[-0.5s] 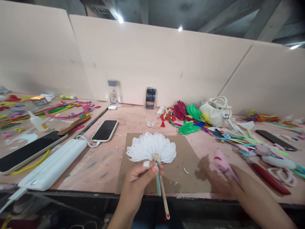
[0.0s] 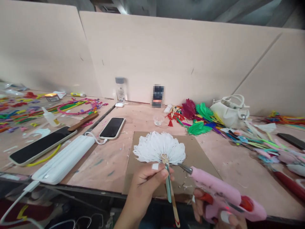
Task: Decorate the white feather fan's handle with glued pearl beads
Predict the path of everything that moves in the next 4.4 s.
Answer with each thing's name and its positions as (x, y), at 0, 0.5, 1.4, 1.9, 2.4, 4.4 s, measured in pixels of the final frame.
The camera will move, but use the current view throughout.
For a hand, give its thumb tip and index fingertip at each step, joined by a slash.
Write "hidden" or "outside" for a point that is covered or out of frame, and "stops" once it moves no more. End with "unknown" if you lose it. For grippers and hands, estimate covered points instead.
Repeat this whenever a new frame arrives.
pink hot glue gun: (225, 194) (221, 197) (223, 200) (222, 199) (223, 200) (243, 182)
teal tweezers: (168, 184) (168, 187) (169, 189) (168, 189) (167, 189) (147, 183)
left hand: (168, 170)/(173, 174) (170, 173)/(177, 184) (171, 173)/(178, 180) (172, 174)/(176, 180) (170, 173)/(174, 180) (151, 167)/(150, 170)
right hand: (225, 217)/(194, 201) (218, 203)/(195, 192) (226, 198)/(209, 200) (222, 200)/(200, 190) (218, 192)/(205, 189) (205, 179)/(206, 176)

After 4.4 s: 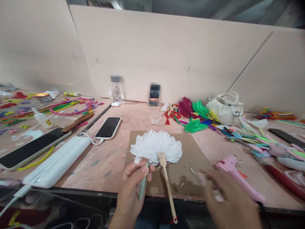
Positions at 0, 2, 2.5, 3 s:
white feather fan with wooden handle: (158, 149) hidden hidden (192, 172)
left hand: (147, 167)/(147, 170) outside outside outside

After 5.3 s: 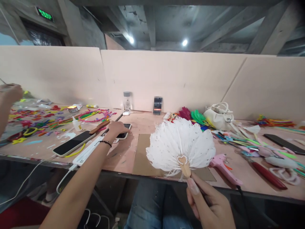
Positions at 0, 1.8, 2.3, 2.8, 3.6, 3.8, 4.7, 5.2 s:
white feather fan with wooden handle: (181, 148) hidden hidden (189, 148) (165, 147) stops
teal tweezers: hidden (178, 197) (182, 199) (185, 199) (157, 181) (158, 176) (164, 170) (164, 167)
short strand of pearl beads: hidden hidden hidden hidden (188, 163) (188, 163) (188, 162) (179, 166)
left hand: (127, 124)/(124, 121) (176, 178)/(186, 179) (180, 178)/(188, 184) (178, 180)/(189, 183) (161, 171)/(166, 167) (165, 170)/(167, 159) (169, 168)/(171, 168) (176, 169)/(177, 164)

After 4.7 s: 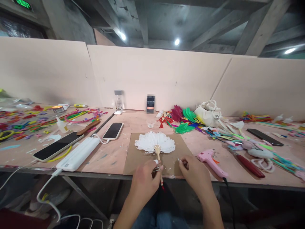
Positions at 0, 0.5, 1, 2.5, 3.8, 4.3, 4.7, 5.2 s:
teal tweezers: (156, 169) (155, 166) (151, 165) (154, 178) (152, 174) (141, 165) (142, 161) (147, 163)
short strand of pearl beads: (179, 160) (169, 164) (166, 165) (164, 165) (166, 168) hidden hidden hidden
left hand: (160, 167)/(162, 167) (167, 167)/(168, 162) (164, 164)/(164, 168) (162, 168)/(166, 170) (166, 170)/(164, 171) (155, 159)/(153, 164) (155, 154)/(156, 162) (162, 160)/(163, 168)
right hand: (182, 161)/(181, 165) (172, 163)/(172, 168) (168, 165)/(167, 168) (165, 163)/(166, 169) (169, 167)/(166, 174) (179, 160)/(177, 161) (183, 158)/(180, 156) (170, 166)/(167, 163)

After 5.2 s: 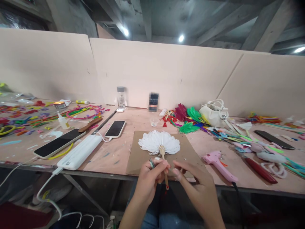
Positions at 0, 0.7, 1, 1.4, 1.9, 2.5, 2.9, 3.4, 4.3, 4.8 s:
pink hot glue gun: (217, 163) (217, 163) (217, 163) (217, 163) (217, 163) (217, 163) (217, 163) (215, 161) (193, 171) (191, 171)
teal tweezers: (152, 164) (168, 165) (172, 172) (180, 183) (183, 186) (184, 187) (183, 187) (160, 167) (162, 167) (162, 168)
left hand: (169, 161)/(169, 169) (168, 168)/(176, 163) (170, 180)/(182, 173) (170, 185)/(185, 180) (179, 188)/(187, 180) (179, 185)/(187, 185) (177, 187)/(183, 189) (163, 155)/(165, 158) (162, 157)/(166, 158) (162, 158)/(167, 159)
right hand: (177, 168)/(174, 165) (184, 168)/(181, 170) (187, 175)/(183, 180) (187, 180)/(183, 185) (188, 185)/(184, 192) (187, 184)/(186, 193) (187, 183)/(186, 193) (216, 167)/(221, 167) (190, 179)/(180, 181) (187, 178)/(178, 182)

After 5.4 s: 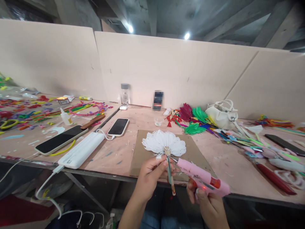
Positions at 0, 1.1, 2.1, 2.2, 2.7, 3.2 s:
pink hot glue gun: (203, 177) (203, 178) (204, 180) (206, 182) (231, 166) (229, 168)
teal tweezers: (169, 171) (168, 170) (167, 170) (168, 172) (169, 175) (167, 165)
left hand: (169, 161)/(174, 163) (169, 160)/(174, 166) (169, 160)/(175, 165) (170, 161)/(175, 167) (173, 168)/(176, 172) (169, 165)/(172, 167)
right hand: (198, 185)/(187, 189) (197, 186)/(187, 189) (199, 188)/(187, 189) (200, 191)/(188, 191) (229, 171)/(228, 169) (229, 170)/(236, 167)

